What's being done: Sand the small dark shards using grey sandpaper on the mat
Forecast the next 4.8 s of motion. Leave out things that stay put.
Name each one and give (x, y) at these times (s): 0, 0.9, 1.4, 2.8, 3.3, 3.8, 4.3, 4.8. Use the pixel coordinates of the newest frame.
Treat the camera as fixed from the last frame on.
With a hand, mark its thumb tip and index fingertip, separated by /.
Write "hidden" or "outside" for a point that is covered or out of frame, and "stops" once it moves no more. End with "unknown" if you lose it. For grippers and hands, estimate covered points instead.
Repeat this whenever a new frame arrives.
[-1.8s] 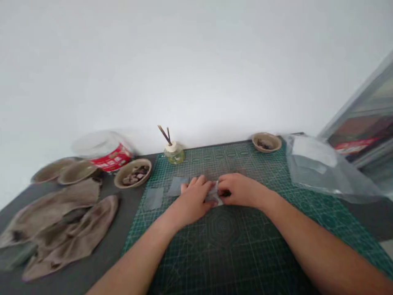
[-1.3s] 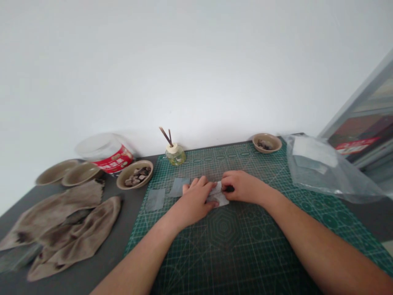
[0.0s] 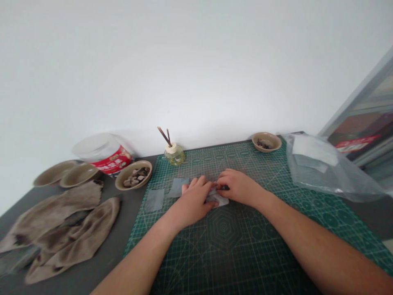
dusty grey sandpaper square: (218, 196) (218, 195) (218, 195) (217, 197) (227, 180) (233, 163) (225, 178) (228, 182)
small dark shard: (217, 188) (219, 185) (222, 188) (209, 181) (200, 175) (204, 176) hidden hidden
left hand: (216, 204)/(216, 191) (216, 204)/(217, 189) (216, 204)/(217, 189) (210, 183)/(208, 181) (203, 177)/(201, 175) (206, 180)/(206, 179) (223, 225)/(227, 224) (221, 238)/(227, 240)
right hand: (221, 194)/(222, 194) (222, 193)/(225, 194) (224, 198)/(226, 198) (218, 205)/(213, 183) (221, 186)/(219, 182) (229, 167)/(221, 161) (222, 185)/(223, 167) (205, 191)/(196, 183)

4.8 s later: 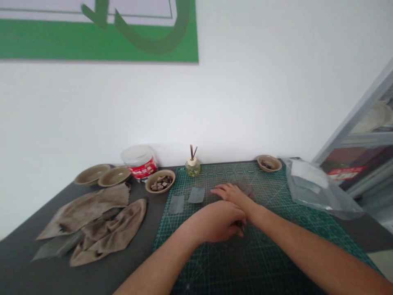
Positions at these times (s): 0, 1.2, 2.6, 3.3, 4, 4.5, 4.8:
grey sandpaper square: (196, 195) (243, 196) (238, 188) (237, 190) stops
left hand: (239, 232)/(243, 234) (240, 208)/(243, 206) (228, 194)/(230, 189) (231, 197)/(229, 191) stops
right hand: (219, 199)/(212, 192) (241, 198)/(241, 200) (233, 191)/(230, 189) (233, 193)/(229, 192) (234, 195)/(229, 192) stops

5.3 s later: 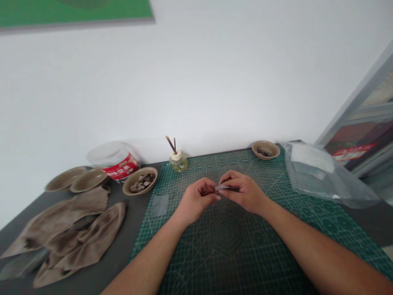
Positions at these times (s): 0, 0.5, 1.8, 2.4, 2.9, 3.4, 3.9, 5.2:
grey sandpaper square: (225, 188) (229, 179) (216, 182) (225, 177) (216, 185) (214, 186) (217, 201) (216, 211)
small dark shard: (217, 192) (216, 184) (211, 184) (211, 180) (211, 182) (211, 183) (211, 185) (217, 203)
left hand: (219, 198)/(217, 191) (219, 191)/(217, 187) (213, 187)/(211, 192) (213, 186)/(212, 176) (213, 189)/(211, 190) (214, 187)/(209, 189) (212, 186)/(207, 191) (210, 205)/(214, 203)
right hand: (221, 195)/(216, 194) (226, 183)/(222, 180) (221, 191)/(207, 180) (227, 178)/(221, 172) (223, 192)/(208, 182) (223, 194)/(209, 180) (217, 199)/(213, 197) (220, 210)/(218, 206)

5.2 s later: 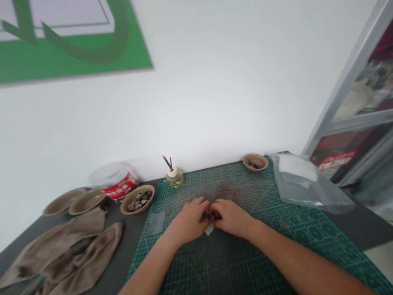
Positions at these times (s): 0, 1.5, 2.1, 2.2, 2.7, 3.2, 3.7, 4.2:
grey sandpaper square: (210, 225) (211, 242) (213, 240) (211, 242) (210, 243) (212, 241) (214, 239) (214, 237)
small dark shard: (212, 216) hidden hidden hidden hidden hidden (221, 236) (222, 232)
left hand: (205, 219)/(209, 216) (210, 251)/(215, 235) (211, 252)/(214, 234) (210, 252)/(214, 234) (210, 252)/(214, 236) (211, 250)/(214, 235) (213, 248)/(216, 231) (214, 247)/(215, 230)
right hand: (215, 224)/(212, 220) (219, 241)/(215, 236) (220, 236)/(219, 232) (220, 239)/(218, 234) (218, 240)/(216, 235) (220, 239)/(216, 234) (221, 240)/(218, 234) (221, 236)/(221, 232)

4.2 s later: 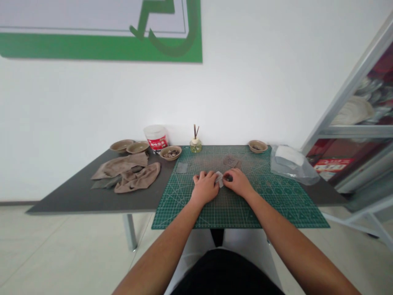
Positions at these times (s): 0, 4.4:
left hand: (218, 182)/(220, 176) (215, 186)/(213, 179)

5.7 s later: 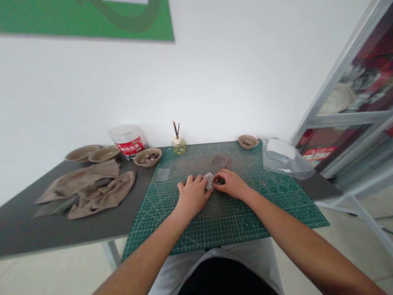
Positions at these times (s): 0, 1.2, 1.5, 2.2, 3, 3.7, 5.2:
small dark shard: (216, 180) (206, 179) (206, 177) (213, 178) (212, 179) (213, 177) (211, 170)
left hand: (212, 189)/(209, 185) (207, 193)/(204, 181) (207, 193)/(204, 181) (209, 192)/(204, 181) (210, 191)/(204, 183) (210, 191)/(203, 183) (208, 184)/(205, 177)
right hand: (214, 185)/(213, 182) (209, 183)/(209, 180) (211, 182)/(210, 179) (213, 182)/(213, 179) (212, 184)/(212, 181) (212, 182)/(212, 179) (212, 175)/(209, 169)

